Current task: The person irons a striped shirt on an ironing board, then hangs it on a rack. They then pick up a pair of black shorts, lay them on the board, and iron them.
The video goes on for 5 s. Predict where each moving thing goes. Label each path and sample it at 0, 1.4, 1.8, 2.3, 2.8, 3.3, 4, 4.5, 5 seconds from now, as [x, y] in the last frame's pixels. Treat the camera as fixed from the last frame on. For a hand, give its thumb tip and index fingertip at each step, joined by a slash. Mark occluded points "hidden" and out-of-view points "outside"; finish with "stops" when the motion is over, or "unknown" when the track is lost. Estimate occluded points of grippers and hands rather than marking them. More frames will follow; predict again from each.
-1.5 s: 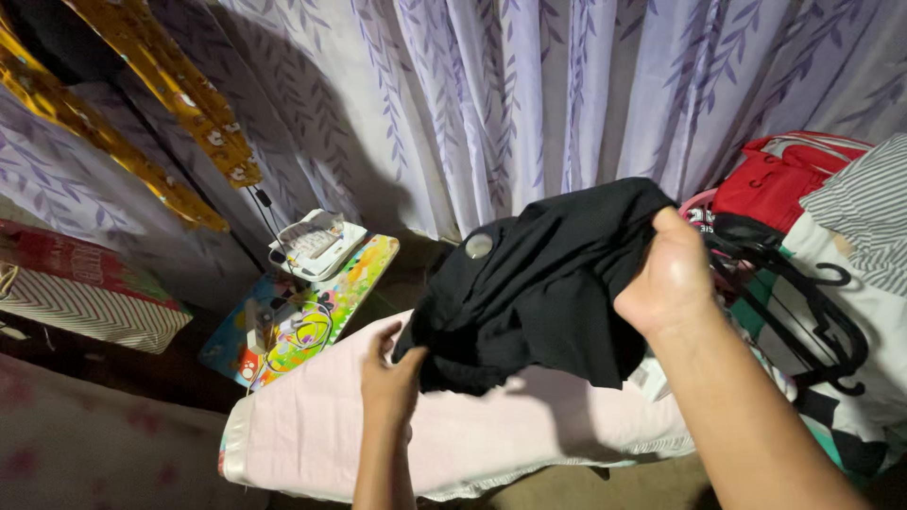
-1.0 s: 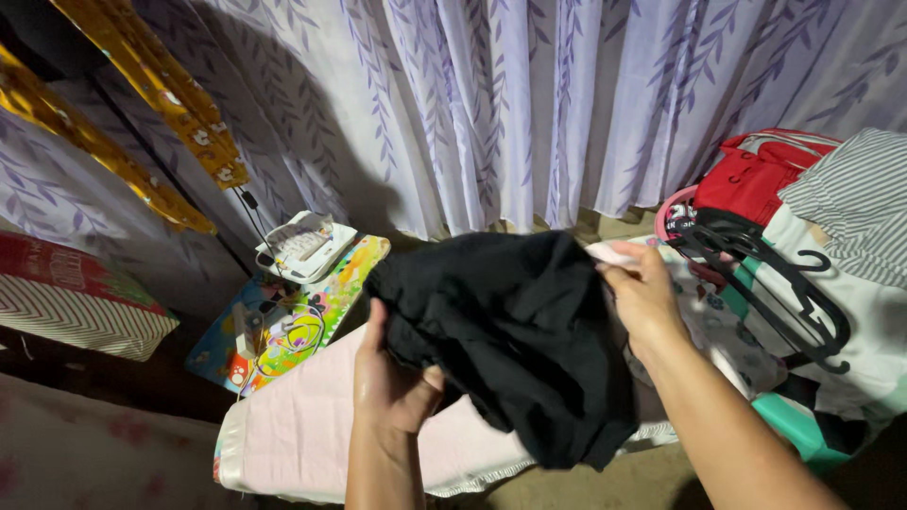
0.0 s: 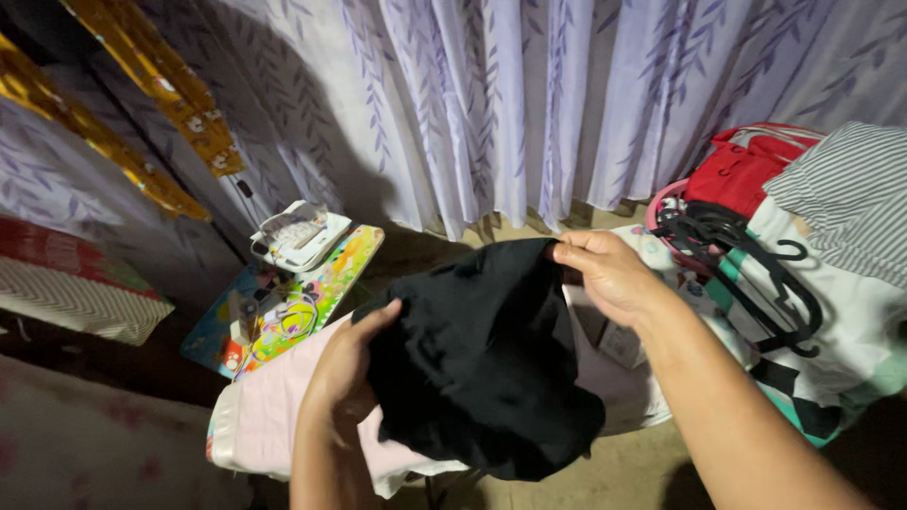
black shorts: [485, 361] [480, 243] [481, 275] [540, 329] [504, 297] [510, 394] [534, 455] [535, 467] [455, 357]
left hand: [392, 303]/[410, 299] [300, 186]/[292, 206] [382, 298]/[349, 252] [475, 235]/[484, 245] [391, 199]/[416, 208] [324, 312]/[358, 311] [340, 420]/[341, 388] [281, 483]/[251, 462] [323, 310]/[310, 308]
right hand: [554, 251]/[550, 256] [605, 91]/[586, 71] [553, 107]/[531, 92] [567, 171]/[553, 152] [591, 310]/[555, 328] [817, 187]/[760, 185] [796, 278]/[769, 231] [773, 272]/[764, 230] [547, 205]/[548, 183]

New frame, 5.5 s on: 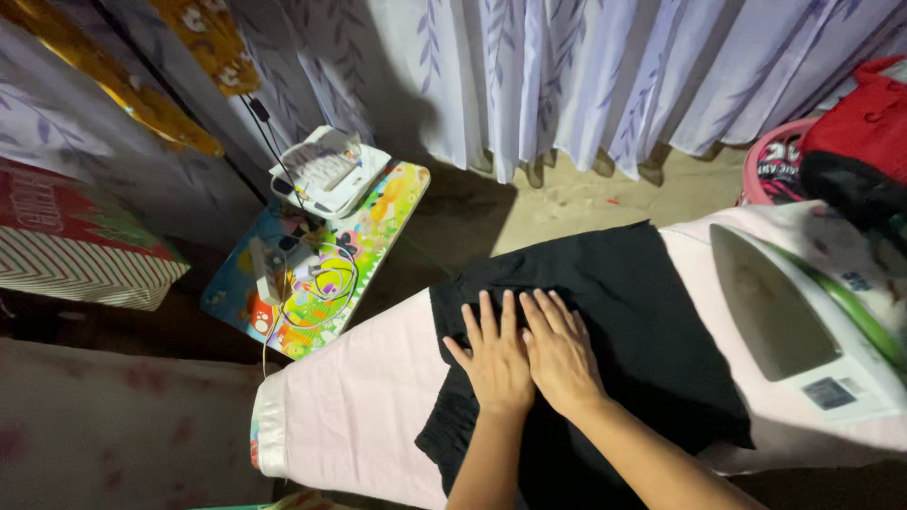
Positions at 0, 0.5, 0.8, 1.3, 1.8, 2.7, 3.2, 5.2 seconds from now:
black shorts: [588, 375] [579, 371] [581, 369] [592, 366] [575, 368] [576, 397] [643, 476] [629, 106]
left hand: [525, 332]/[506, 293] [469, 329]/[431, 328] [454, 335]/[432, 333] [462, 305]/[442, 312] [462, 309]/[452, 309] [463, 477]/[435, 449] [509, 375]/[521, 376] [323, 44]/[353, 59]
right hand: [528, 334]/[529, 296] [605, 333]/[628, 295] [605, 335]/[626, 295] [515, 324]/[519, 283] [608, 301]/[630, 259] outside/[711, 497] [669, 478]/[673, 451] outside

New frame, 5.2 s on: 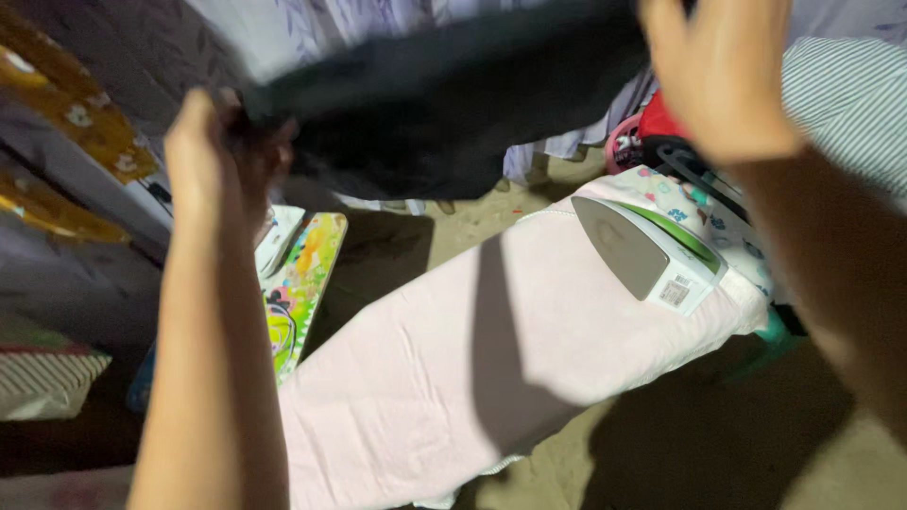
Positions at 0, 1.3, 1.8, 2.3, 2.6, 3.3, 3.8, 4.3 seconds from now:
black shorts: [446, 99] [507, 342] [498, 335] [491, 331] [508, 321] [502, 323] [492, 326] [492, 326]
left hand: [222, 97]/[248, 106] [399, 348]/[378, 360] [381, 336]/[352, 330] [377, 332]/[344, 329] [409, 359]/[372, 335] [415, 373]/[387, 378] [440, 366]/[437, 334] [508, 376]/[485, 343]
right hand: [642, 26]/[653, 31] [567, 288]/[559, 262] [538, 231]/[536, 242] [515, 228]/[534, 188] [439, 367]/[436, 324] [518, 357]/[524, 315] [564, 350]/[582, 308] [563, 348]/[579, 303]

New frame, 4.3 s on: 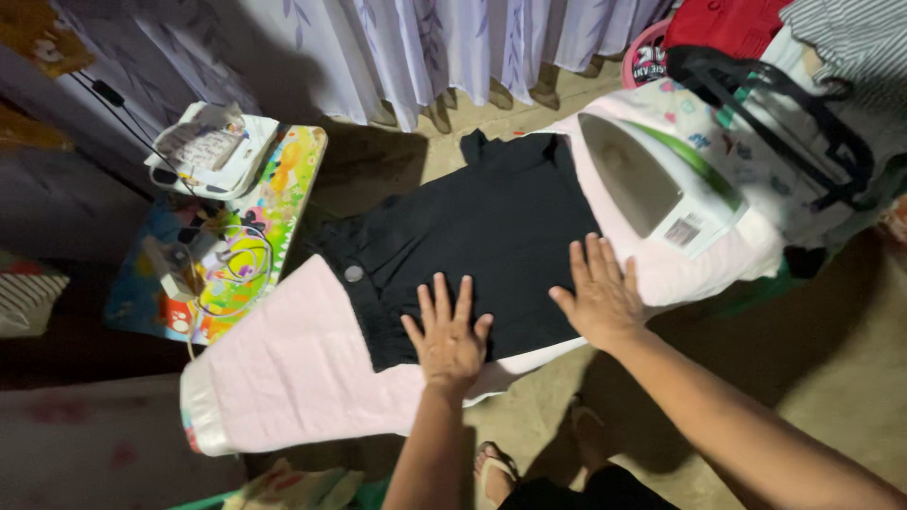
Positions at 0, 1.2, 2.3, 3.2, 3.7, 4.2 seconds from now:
white and green iron: [658, 181] [660, 175] [570, 285] [560, 314] [536, 328] [536, 337]
left hand: [489, 315]/[465, 278] [563, 300]/[536, 265] [398, 350]/[383, 359] [387, 354]/[378, 358] stops
right hand: [551, 288]/[574, 238] [656, 162]/[649, 147] [548, 285]/[542, 251] [527, 311]/[534, 282] [496, 331]/[506, 299] [499, 341]/[511, 305]

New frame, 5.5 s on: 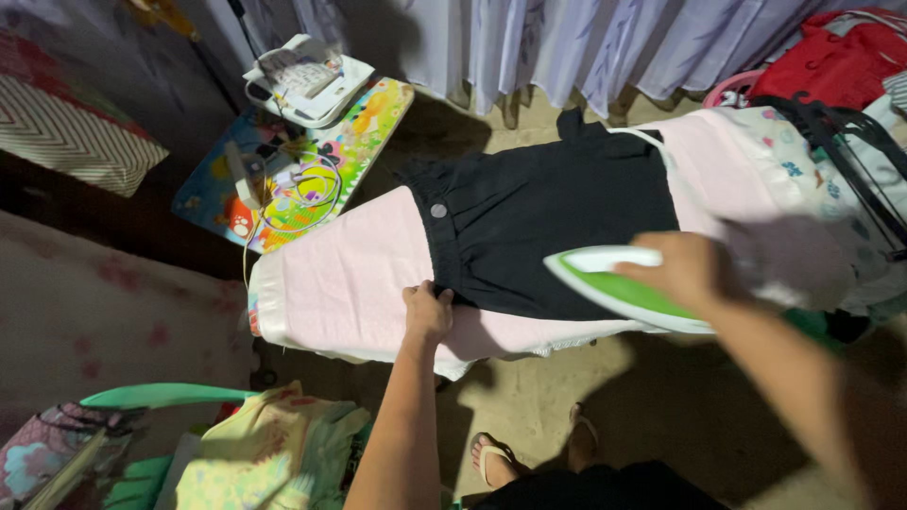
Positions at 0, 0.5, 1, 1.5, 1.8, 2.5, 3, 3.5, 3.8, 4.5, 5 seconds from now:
white and green iron: [641, 286] [622, 281] [660, 262] [607, 226] [683, 178] [564, 203] [666, 173] [555, 217] [653, 208] [564, 217] [682, 221]
left hand: [447, 291]/[438, 287] [448, 291]/[437, 289] [446, 275]/[427, 279] [443, 236]/[431, 243] [445, 236]/[432, 244] [438, 241]/[437, 243] [450, 236]/[441, 241] [448, 275]/[437, 269] [448, 275]/[438, 270] [447, 275]/[437, 270] [452, 271]/[435, 250]
right hand: [615, 274]/[632, 259] [585, 259]/[608, 238] [628, 250]/[647, 234] [572, 225]/[586, 206] [651, 160]/[677, 149] [527, 203]/[543, 184] [634, 161]/[649, 149] [522, 217]/[535, 197] [624, 195]/[639, 181] [526, 208]/[546, 197] [655, 210]/[670, 197]

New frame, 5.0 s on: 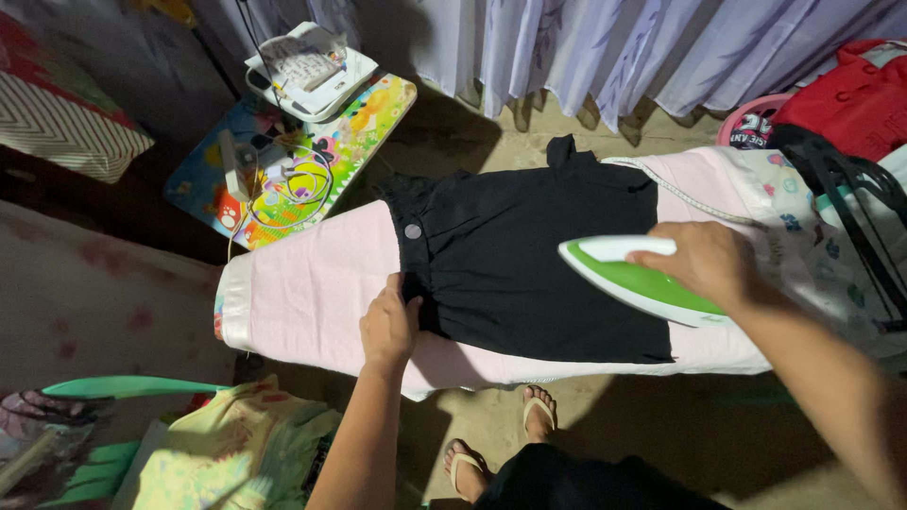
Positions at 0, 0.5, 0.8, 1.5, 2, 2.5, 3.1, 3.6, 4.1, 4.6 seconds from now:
white and green iron: [655, 276] [552, 317] [586, 326] [531, 333] [654, 336] [592, 329] [587, 320] [651, 304] [562, 314] [659, 232]
left hand: [416, 300]/[401, 277] [414, 331]/[413, 296] [412, 333]/[412, 298] [403, 331]/[412, 296] [403, 331]/[413, 297] [405, 331]/[415, 295] [415, 333]/[412, 296] [427, 325]/[409, 296] [442, 313]/[446, 279] [440, 311]/[448, 275]
right hand: [627, 262]/[647, 248] [516, 311]/[539, 292] [553, 315]/[575, 299] [494, 322]/[519, 303] [629, 321]/[647, 303] [556, 317]/[576, 296] [551, 306]/[576, 292] [623, 294]/[644, 280] [523, 306]/[546, 283] [621, 208]/[654, 200]

